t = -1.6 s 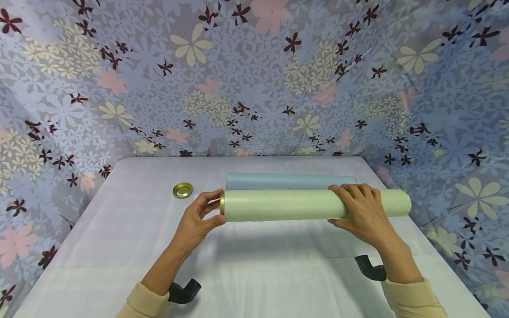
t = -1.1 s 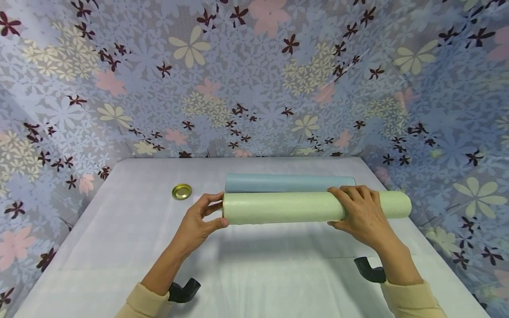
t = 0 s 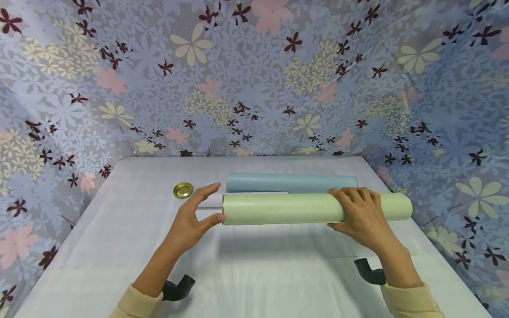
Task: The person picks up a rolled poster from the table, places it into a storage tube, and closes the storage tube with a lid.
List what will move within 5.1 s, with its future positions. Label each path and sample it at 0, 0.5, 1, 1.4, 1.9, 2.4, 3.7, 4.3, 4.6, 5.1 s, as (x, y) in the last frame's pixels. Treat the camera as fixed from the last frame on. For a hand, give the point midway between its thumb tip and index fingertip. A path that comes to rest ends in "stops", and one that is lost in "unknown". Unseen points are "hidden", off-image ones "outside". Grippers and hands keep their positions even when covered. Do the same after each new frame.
light green storage tube: (317, 208) (314, 208) (311, 213) (304, 228) (298, 243) stops
left hand: (230, 201) (248, 207) (250, 213) (248, 227) (244, 240) (244, 242) (239, 217) (232, 197) stops
right hand: (335, 208) (331, 208) (326, 214) (319, 229) (313, 243) (313, 244) (311, 221) (316, 191) (316, 185) (316, 180)

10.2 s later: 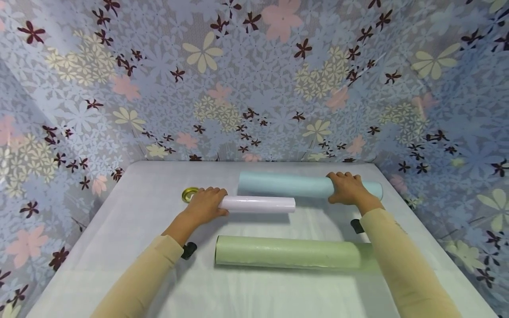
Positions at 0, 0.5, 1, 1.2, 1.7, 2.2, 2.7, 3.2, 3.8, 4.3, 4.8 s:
light blue storage tube: (310, 187) (319, 181) (323, 179) (324, 179) (328, 178) (334, 179) (338, 179) (346, 180) (350, 183) stops
rolled pale lilac poster: (244, 204) (239, 199) (230, 196) (225, 197) (214, 195) (203, 193) (193, 192) (187, 190) (184, 186) stops
left hand: (234, 205) (229, 200) (220, 199) (215, 199) (204, 198) (191, 197) (182, 196) (176, 194) (174, 192) (174, 189) (177, 188)
right hand: (334, 187) (342, 183) (346, 180) (348, 179) (354, 180) (360, 179) (363, 180) (371, 181) (379, 184) stops

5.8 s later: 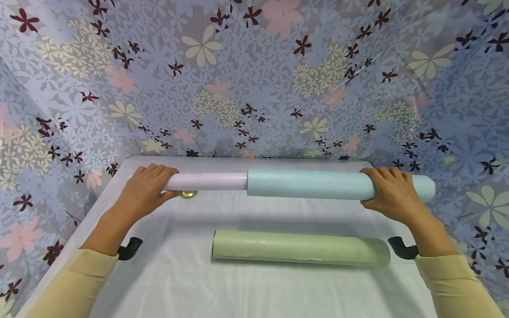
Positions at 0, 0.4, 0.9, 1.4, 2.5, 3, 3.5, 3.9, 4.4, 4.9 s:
light blue storage tube: (340, 185) (336, 185) (334, 185) (328, 185) (318, 185) (314, 184) (310, 184) (310, 184) (312, 184) (316, 185)
rolled pale lilac poster: (196, 181) (200, 182) (206, 183) (214, 184) (218, 183) (216, 182) (214, 182) (214, 182) (215, 182) (208, 183)
left hand: (186, 185) (190, 184) (196, 186) (206, 186) (218, 185) (222, 184) (224, 184) (224, 184) (222, 185) (206, 183)
right hand: (367, 186) (363, 185) (361, 185) (356, 186) (347, 185) (343, 184) (340, 183) (340, 183) (341, 184) (345, 185)

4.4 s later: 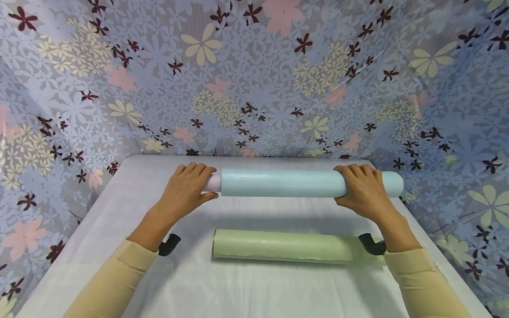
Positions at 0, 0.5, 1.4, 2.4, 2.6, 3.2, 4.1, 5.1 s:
left hand: (222, 184) (206, 182) (187, 184) (191, 182) (196, 183) (213, 184) (229, 183) (225, 179)

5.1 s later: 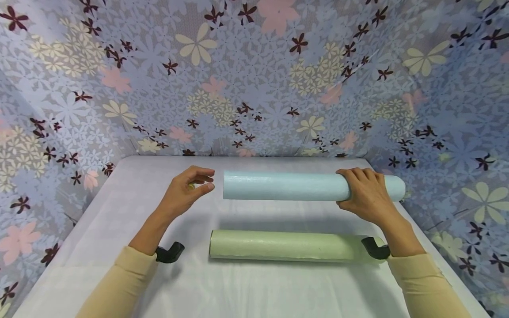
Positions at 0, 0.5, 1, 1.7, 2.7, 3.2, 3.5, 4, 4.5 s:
left hand: (221, 179) (202, 173) (196, 177) (197, 183) stops

